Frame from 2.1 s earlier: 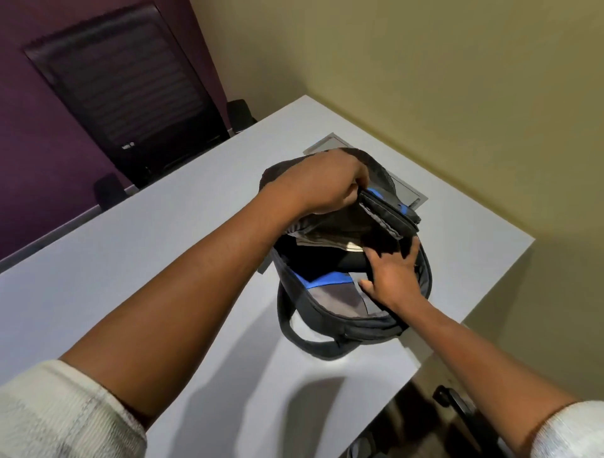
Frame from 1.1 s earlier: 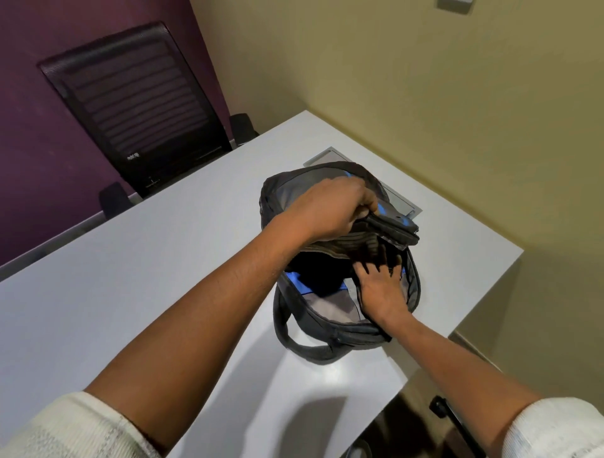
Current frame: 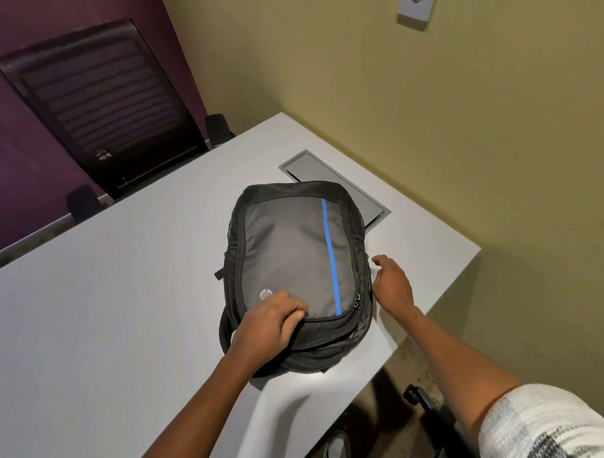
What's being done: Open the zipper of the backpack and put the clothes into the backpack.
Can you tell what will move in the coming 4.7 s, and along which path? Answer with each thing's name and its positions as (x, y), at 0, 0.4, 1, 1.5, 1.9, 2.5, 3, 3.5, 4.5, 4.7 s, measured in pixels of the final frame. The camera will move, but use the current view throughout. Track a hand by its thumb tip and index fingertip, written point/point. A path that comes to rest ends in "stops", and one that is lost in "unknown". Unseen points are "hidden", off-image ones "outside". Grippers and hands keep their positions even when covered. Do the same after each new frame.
left hand: (301, 311)/(306, 310) (328, 274)/(324, 242) (325, 274)/(323, 246) (324, 275)/(324, 246) (329, 279)/(324, 245) (328, 275)/(323, 244) (347, 308)/(338, 314) (355, 353)/(355, 362) (329, 355)/(329, 361) (308, 360)/(307, 367)
right hand: (379, 273)/(374, 260) (374, 260)/(366, 259) (372, 260)/(368, 261) (374, 266)/(367, 265) (384, 270)/(377, 269) (380, 330)/(374, 333) (370, 342)/(366, 349) (370, 350)/(358, 349) (358, 328)/(360, 340) (363, 327)/(366, 339)

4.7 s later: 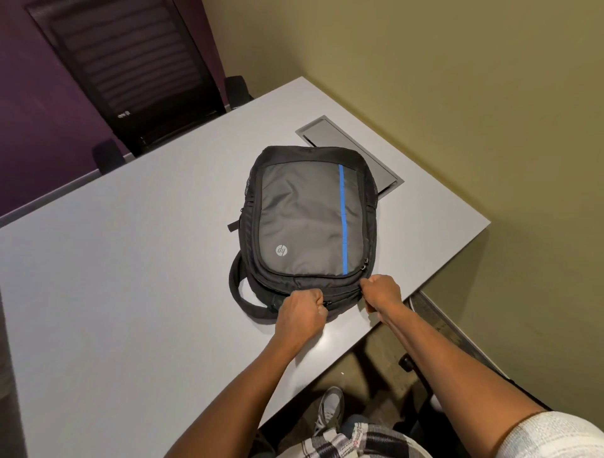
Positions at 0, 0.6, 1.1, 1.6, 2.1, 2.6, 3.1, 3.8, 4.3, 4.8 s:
gray and black backpack with blue stripe: (308, 229) (312, 230) (313, 228) (317, 229) (319, 230) (320, 232) (322, 235) (319, 241) (347, 225) (367, 197)
left hand: (312, 305)/(310, 311) (284, 305)/(280, 311) (281, 299)/(278, 307) (255, 290)/(250, 297) (254, 286)/(248, 290) (230, 242)/(226, 247) (229, 232)/(233, 233) (273, 237)/(261, 231) (326, 230)/(302, 222) (362, 206)/(344, 205)
right hand: (366, 283)/(367, 293) (329, 293)/(331, 290) (306, 300)/(306, 296) (317, 303)/(314, 300) (288, 304)/(286, 298) (288, 302)/(290, 298) (292, 306)/(294, 302) (343, 240)/(374, 227) (387, 207)/(403, 189) (414, 174)/(423, 154)

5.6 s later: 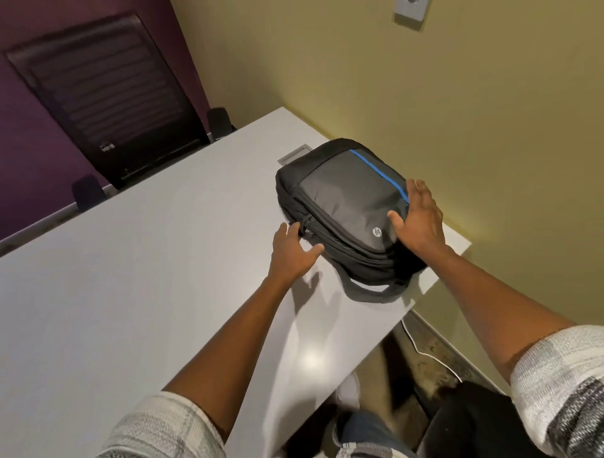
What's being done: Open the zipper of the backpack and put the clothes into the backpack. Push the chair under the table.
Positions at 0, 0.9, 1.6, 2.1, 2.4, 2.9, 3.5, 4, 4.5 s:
black office chair with mesh back: (472, 423) (472, 423) (472, 423) outside outside outside outside outside outside
left hand: (324, 246)/(303, 232) (452, 430)/(434, 331) outside outside outside outside outside outside outside
right hand: (391, 214)/(412, 183) (542, 438)/(598, 388) outside outside outside outside unknown

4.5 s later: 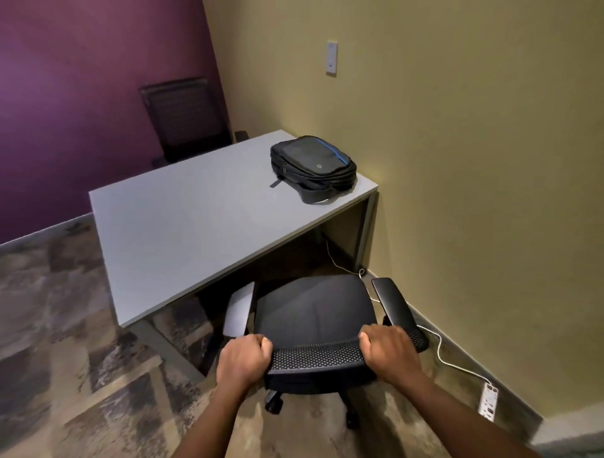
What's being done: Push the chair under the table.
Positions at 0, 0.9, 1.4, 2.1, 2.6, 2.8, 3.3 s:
black office chair with mesh back: (316, 335) (297, 275) (287, 247) (289, 229) stops
left hand: (265, 337)/(262, 353) (254, 274)/(256, 288) (249, 248)/(252, 261) (249, 234)/(254, 246) (254, 229)/(259, 243) (276, 218)/(277, 233) (274, 221)/(274, 234)
right hand: (364, 333)/(370, 344) (330, 252)/(335, 258) (314, 222)/(319, 229) (306, 205)/(312, 212) (303, 203)/(310, 212) (294, 213)/(298, 219) (295, 215)/(302, 221)

